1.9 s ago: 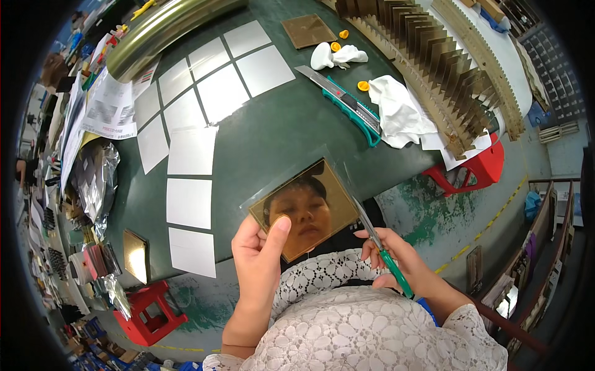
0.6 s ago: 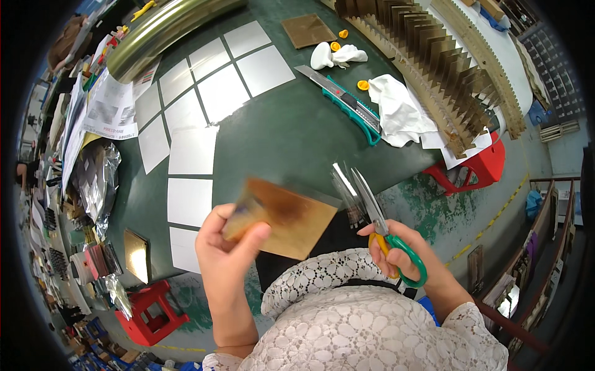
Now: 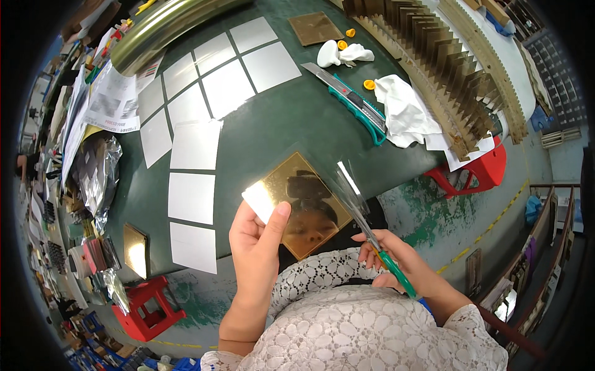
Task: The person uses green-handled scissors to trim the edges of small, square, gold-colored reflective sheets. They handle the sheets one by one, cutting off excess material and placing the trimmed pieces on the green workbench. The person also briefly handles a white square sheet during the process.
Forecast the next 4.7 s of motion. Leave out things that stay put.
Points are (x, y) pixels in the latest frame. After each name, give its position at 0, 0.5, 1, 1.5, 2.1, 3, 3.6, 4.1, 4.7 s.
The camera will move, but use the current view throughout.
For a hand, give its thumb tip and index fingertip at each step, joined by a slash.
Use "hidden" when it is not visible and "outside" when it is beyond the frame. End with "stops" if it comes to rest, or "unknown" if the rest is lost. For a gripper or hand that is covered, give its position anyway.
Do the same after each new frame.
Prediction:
green-handled scissors: (377, 247) (378, 246) (374, 230) (391, 227) (380, 249) (380, 249) (379, 224) (376, 228) (321, 267)
gold sheet with white back: (297, 205) (302, 206) (331, 226) (312, 231) (299, 218) (304, 219) (281, 219) (135, 251) (135, 251)
left hand: (283, 206)/(278, 185) (289, 208)/(282, 185) (324, 225)/(322, 210) (302, 238)/(291, 226) (279, 205)/(279, 202) (286, 205)/(287, 202) (259, 213)/(258, 210) (116, 254)/(110, 252) (215, 268)/(220, 262)
right hand: (365, 289)/(357, 239) (365, 289)/(359, 238) (361, 255)/(360, 230) (388, 252)/(372, 229) (366, 293)/(360, 242) (365, 291)/(365, 245) (381, 238)/(367, 232) (389, 249)/(368, 229) (326, 299)/(311, 268)

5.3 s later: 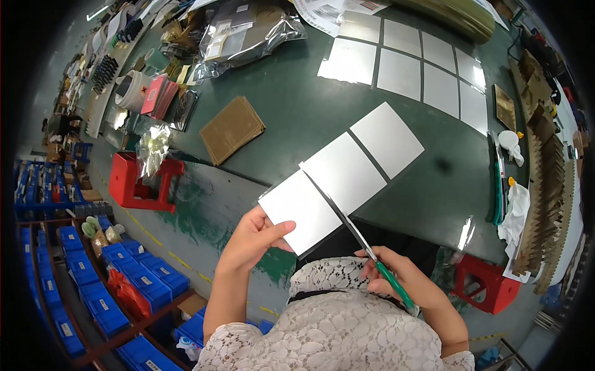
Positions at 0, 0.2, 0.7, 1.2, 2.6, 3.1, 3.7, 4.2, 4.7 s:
green-handled scissors: (373, 257) (368, 253) (359, 244) (340, 226) (450, 292) (448, 290) (447, 291) (446, 283) (446, 289)
gold sheet with white back: (300, 211) (297, 211) (299, 210) (296, 226) (472, 225) (470, 226) (466, 226) (459, 234) (462, 225)
gold sheet with white back: (345, 173) (345, 174) (346, 175) (346, 178) (364, 179) stops
left hand: (290, 223)/(291, 208) (291, 224)/(291, 207) (292, 225)/(293, 208) (288, 241)/(294, 221) (445, 234)/(446, 225) (445, 235)/(446, 229) (442, 235)/(441, 229) (434, 243)/(434, 238) (436, 231)/(436, 224)
right hand: (363, 290)/(361, 256) (357, 287)/(356, 253) (349, 271)/(347, 248) (328, 247)/(325, 238) (430, 318)/(441, 276) (424, 317)/(441, 275) (424, 313)/(437, 279) (427, 303)/(435, 276) (429, 313)/(434, 276)

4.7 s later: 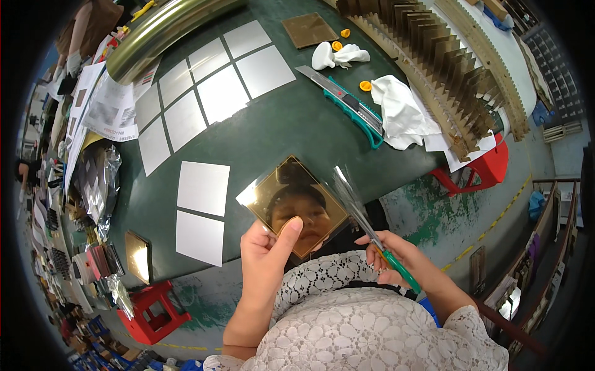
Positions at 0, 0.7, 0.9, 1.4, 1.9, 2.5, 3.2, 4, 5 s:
green-handled scissors: (380, 247) (382, 249) (381, 247) (378, 242) (382, 234) (405, 219) (397, 224) (403, 215) (394, 231)
gold sheet with white back: (297, 206) (302, 207) (302, 207) (319, 222) (311, 242) (313, 227) (338, 237) (343, 229) (338, 229)
left hand: (295, 222)/(296, 212) (303, 224)/(304, 215) (305, 225)/(305, 216) (320, 235)/(321, 230) (307, 257)/(303, 244) (286, 231)/(292, 217) (337, 253)/(332, 230) (303, 241)/(299, 229) (333, 269)/(327, 273)
right hand: (372, 285)/(360, 242) (368, 288)/(364, 244) (367, 285)/(365, 244) (364, 274)/(365, 240) (380, 250)/(365, 240) (382, 243)/(381, 212) (368, 246)/(373, 213) (373, 234)/(381, 201) (362, 239)/(385, 189)

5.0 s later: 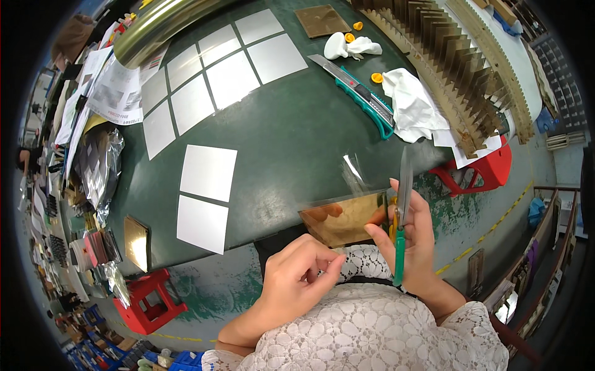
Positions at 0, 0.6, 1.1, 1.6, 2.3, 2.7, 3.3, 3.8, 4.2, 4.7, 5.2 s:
green-handled scissors: (402, 223) (405, 214) (408, 215) (402, 215) (411, 203) (395, 239) (393, 241) (393, 240) (391, 238) (385, 223) (397, 244)
gold sheet with white back: (346, 219) (346, 211) (348, 212) (331, 209) (340, 224) (303, 194) (314, 201) (317, 202) (318, 205) (319, 242) (300, 219)
left hand: (339, 260)/(334, 263) (313, 258)/(307, 261) (305, 246)/(298, 246) (352, 184)/(345, 143) (316, 239)/(322, 216) (288, 214)/(288, 199) (301, 222)/(297, 210) (305, 221)/(303, 210) (306, 224)/(304, 218) (308, 259)/(304, 243) (290, 227)/(283, 202)
right hand: (369, 230)/(394, 180) (372, 225)/(396, 180) (374, 227)/(398, 182) (361, 230)/(383, 181) (374, 227)/(385, 177) (381, 289)/(375, 224) (373, 286)/(372, 225) (373, 284)/(373, 224) (372, 277)/(374, 230) (385, 235)/(366, 227) (403, 290)/(373, 235)

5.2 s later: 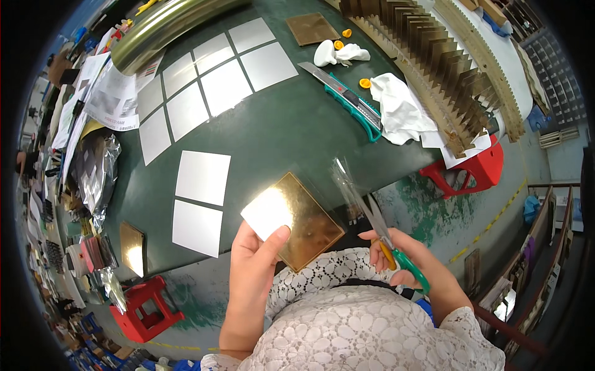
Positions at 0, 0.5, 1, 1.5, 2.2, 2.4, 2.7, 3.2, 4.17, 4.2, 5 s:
green-handled scissors: (388, 243) (377, 250) (378, 249) (373, 238) (367, 236) (370, 227) (379, 228) (376, 237) (376, 247) (376, 247) (373, 232)
gold sheet with white back: (292, 221) (297, 213) (302, 213) (324, 228) (324, 233) (322, 239) (333, 258) (293, 218) (296, 215) (296, 215) (130, 241)
left hand: (282, 229)/(276, 205) (290, 224)/(282, 203) (295, 223)/(287, 202) (318, 236)/(315, 216) (320, 240)/(320, 220) (320, 240)/(320, 218) (321, 262)/(331, 246) (283, 228)/(291, 211) (288, 227)/(293, 209) (289, 227)/(295, 209) (128, 247)/(123, 243)
right hand: (395, 287)/(364, 236) (365, 295)/(356, 237) (365, 293)/(357, 237) (360, 271)/(359, 236) (355, 258)/(351, 236) (364, 242)/(356, 234) (360, 259)/(355, 224) (364, 278)/(355, 224) (359, 285)/(359, 239) (359, 283)/(360, 239) (380, 253)/(362, 230)

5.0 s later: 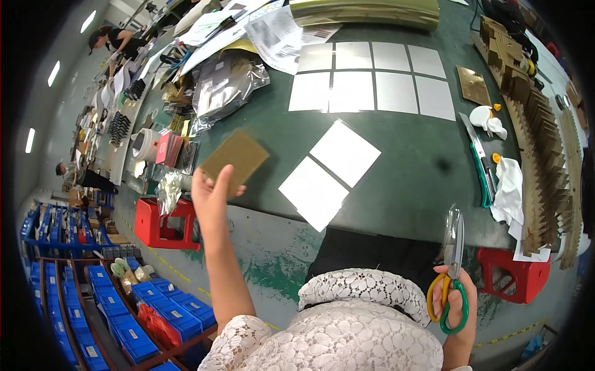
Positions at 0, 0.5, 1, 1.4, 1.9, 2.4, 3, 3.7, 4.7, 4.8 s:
green-handled scissors: (454, 274) (415, 271) (391, 267) (377, 264) (371, 258) (358, 247) (331, 241) (309, 231) (363, 234) (408, 230)
gold sheet with white back: (313, 193) (313, 193) (311, 193) (302, 210) (302, 212) (302, 214) (290, 224) (273, 219) (262, 204) (318, 234)
white square sheet: (345, 153) (345, 153) (344, 155) (341, 177) (342, 180) (343, 183) (331, 195) (313, 189) (306, 183) (306, 183)
left hand: (228, 166)/(223, 160) (302, 228)/(310, 233) (310, 219)/(320, 233) (299, 238)/(305, 252) (300, 241)/(305, 255) (300, 244)/(304, 261) (287, 254)/(291, 271) (268, 244)/(273, 257) (274, 243)/(275, 246) (304, 240)/(299, 235)
right hand: (454, 291)/(442, 269) (402, 294)/(401, 263) (378, 297)/(377, 263) (368, 292)/(365, 264) (359, 288)/(360, 259) (348, 270)/(347, 253) (319, 255)/(325, 256) (294, 234)/(308, 253) (356, 252)/(343, 234) (406, 242)/(392, 217)

